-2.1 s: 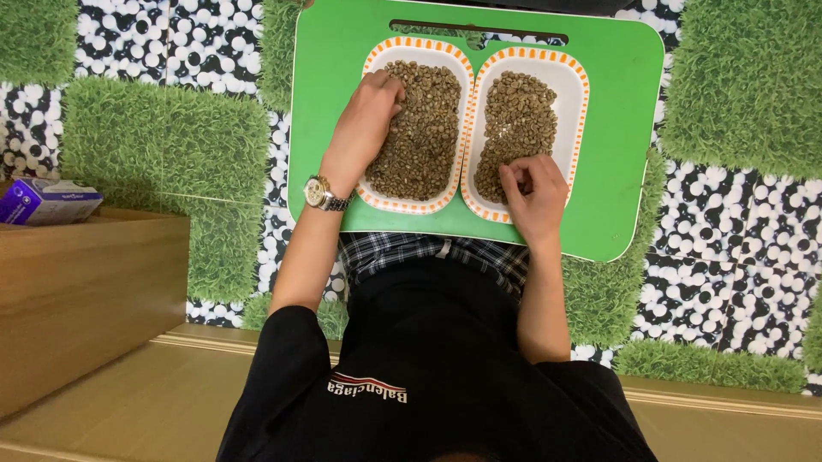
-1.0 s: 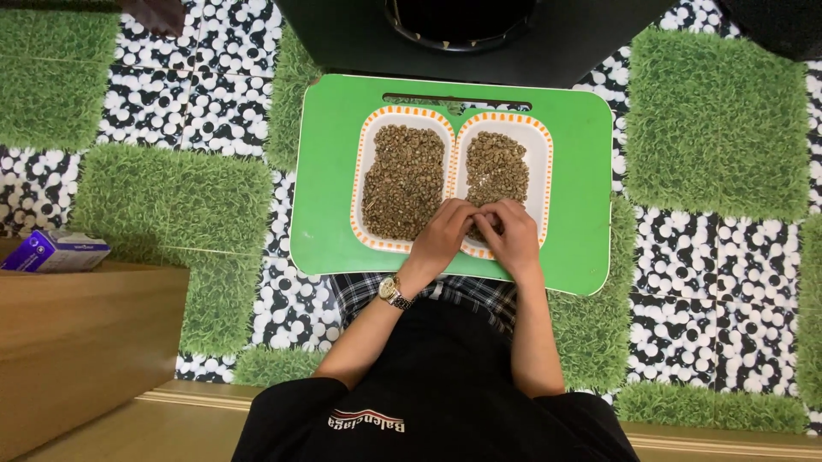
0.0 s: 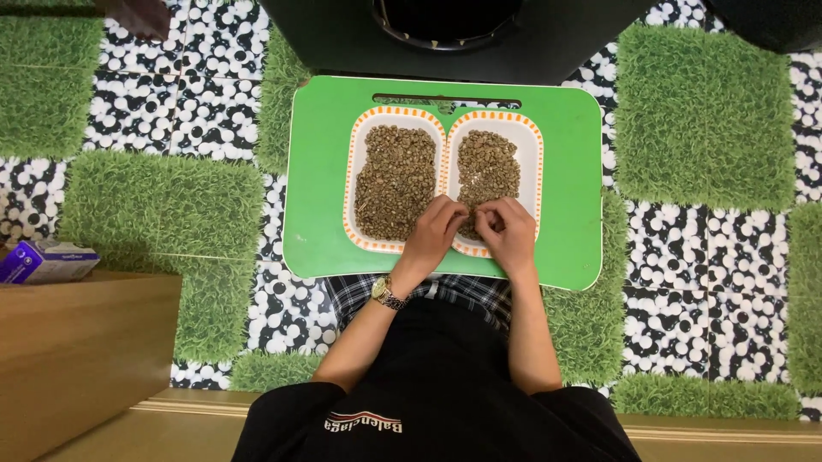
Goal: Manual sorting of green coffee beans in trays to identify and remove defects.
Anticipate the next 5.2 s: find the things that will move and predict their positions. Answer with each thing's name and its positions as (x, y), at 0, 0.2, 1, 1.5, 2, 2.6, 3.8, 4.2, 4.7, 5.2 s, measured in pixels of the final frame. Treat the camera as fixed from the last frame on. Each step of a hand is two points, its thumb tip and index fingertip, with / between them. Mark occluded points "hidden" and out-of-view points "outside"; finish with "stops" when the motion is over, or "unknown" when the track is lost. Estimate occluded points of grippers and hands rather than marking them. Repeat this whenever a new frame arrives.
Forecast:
left hand: (465, 213)/(467, 215) (466, 213)/(467, 218) (464, 218)/(467, 216) (466, 215)/(469, 213) (463, 210)/(468, 210) (470, 212)/(470, 211) (407, 158)/(419, 147) (403, 164)/(416, 153) (409, 164)/(411, 162) (421, 173)/(416, 176)

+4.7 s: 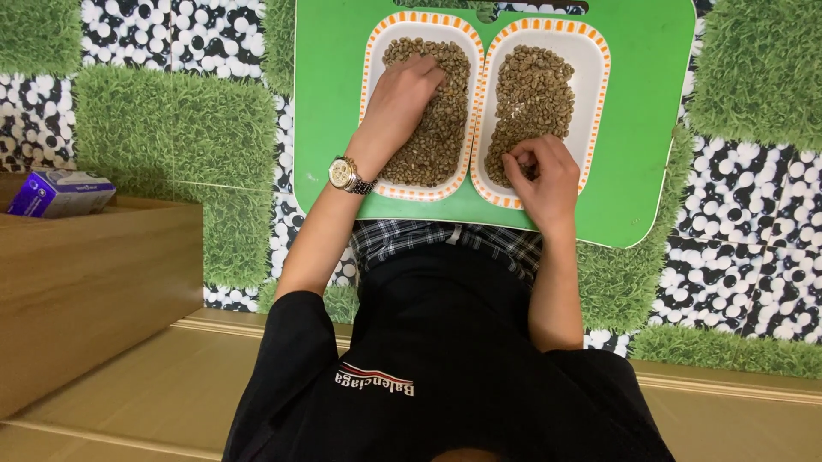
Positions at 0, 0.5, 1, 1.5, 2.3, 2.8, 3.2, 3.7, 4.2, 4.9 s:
green coffee bean: hidden hidden (507, 158) (511, 154) (526, 151) (527, 149) (527, 144) (529, 142) stops
left hand: (435, 87)/(437, 84) (449, 100)/(443, 103) (501, 151)/(494, 161) (505, 151)/(504, 162) (520, 153)/(519, 156) (521, 153)/(525, 151) (519, 151)/(528, 137) (524, 151)/(532, 138) stops
right hand: (509, 159)/(515, 156) (507, 157)/(516, 159) (501, 165)/(511, 159) (509, 160)/(513, 158) (513, 157)/(524, 151) (518, 155)/(526, 149) (524, 151)/(528, 149) (517, 152)/(527, 148) (518, 151)/(528, 150) (524, 152)/(531, 150)

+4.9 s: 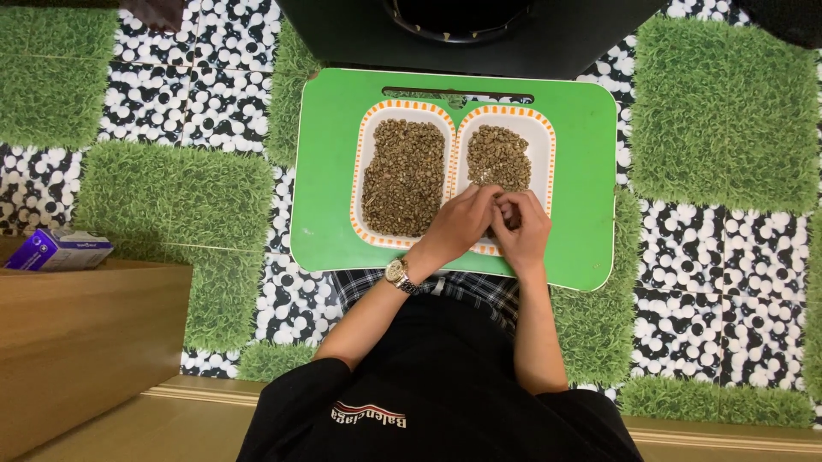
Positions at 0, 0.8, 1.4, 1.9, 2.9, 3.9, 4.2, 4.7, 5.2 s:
left hand: (490, 203)/(500, 189) (409, 179)/(405, 171) (403, 178)/(408, 175) (435, 198)/(441, 193) (468, 211)/(466, 217) stops
right hand: (494, 206)/(499, 203) (494, 206)/(498, 205) (490, 204)/(494, 207) (485, 206)/(488, 207) (475, 215)/(479, 213) (480, 211)/(477, 208) (477, 214)/(479, 210) (476, 217)/(479, 213) (487, 206)/(487, 204)

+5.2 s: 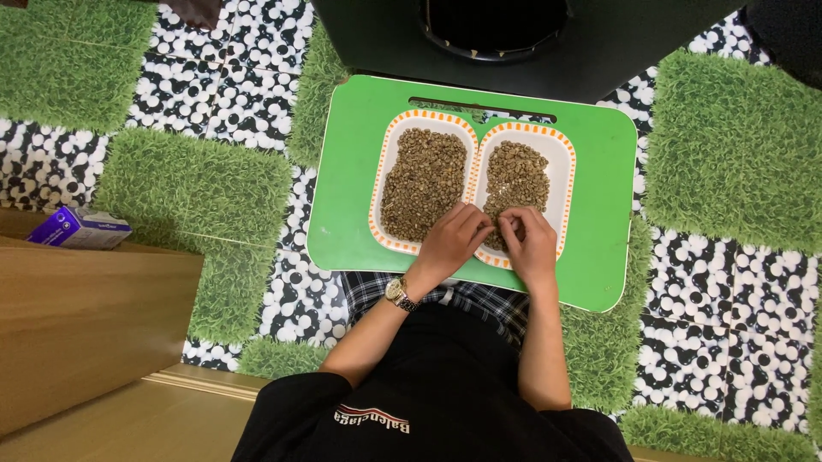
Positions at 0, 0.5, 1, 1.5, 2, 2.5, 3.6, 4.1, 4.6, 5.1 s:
green coffee bean: hidden hidden hidden hidden (437, 184) (496, 217) (499, 208) stops
left hand: (489, 227)/(487, 226) (441, 183)/(432, 174) (430, 184)/(426, 182) (436, 186)/(433, 187) (435, 189)/(439, 184) (489, 217)/(495, 218) (492, 212)/(497, 205) (487, 214)/(494, 201) (492, 206)/(498, 198) (494, 209)/(499, 201)

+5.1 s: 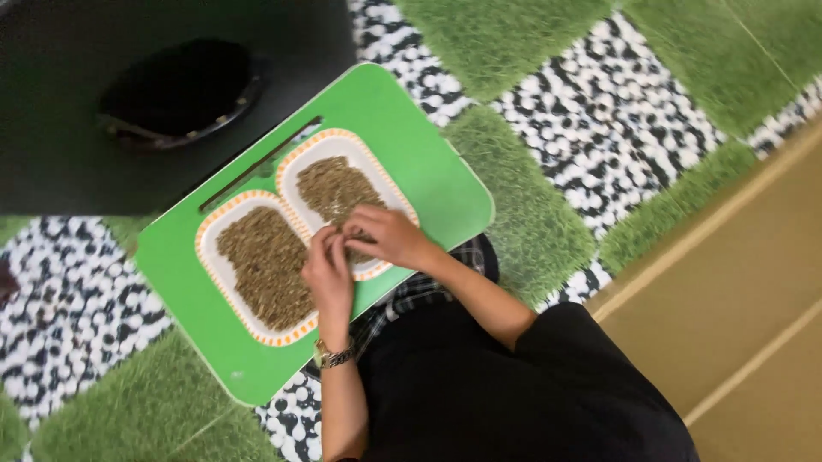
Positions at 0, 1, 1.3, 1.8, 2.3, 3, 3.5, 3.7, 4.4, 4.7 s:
left hand: (341, 237)/(337, 229) (337, 249)/(330, 240) (281, 272)/(271, 267) (264, 280)/(250, 271) (281, 263)/(270, 251) (285, 256)/(283, 247) (308, 258)/(309, 239) (357, 233)/(356, 226) (363, 229)/(369, 230) (361, 229)/(364, 228)
right hand: (347, 239)/(349, 234) (360, 234)/(366, 232) (379, 224)/(379, 221) (378, 206)/(377, 205) (371, 225)/(375, 223) (373, 226)/(374, 223) (370, 222)/(371, 220) (366, 231)/(363, 221) (373, 226)/(367, 219) (376, 224)/(374, 220)

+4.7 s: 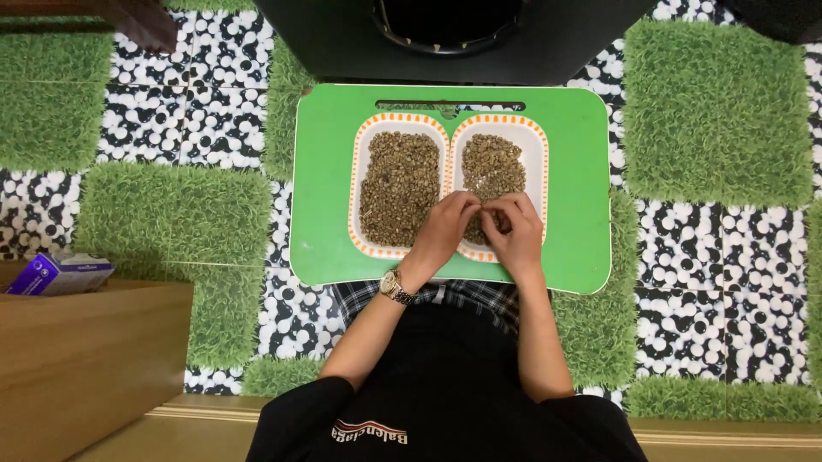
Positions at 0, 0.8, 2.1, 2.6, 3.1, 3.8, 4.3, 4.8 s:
left hand: (476, 204)/(478, 206) (398, 167)/(397, 166) (409, 183)/(414, 177) (461, 215)/(472, 217) (471, 217)/(471, 221) (472, 215)/(473, 220) (470, 214)/(472, 216) (468, 217)/(469, 223)

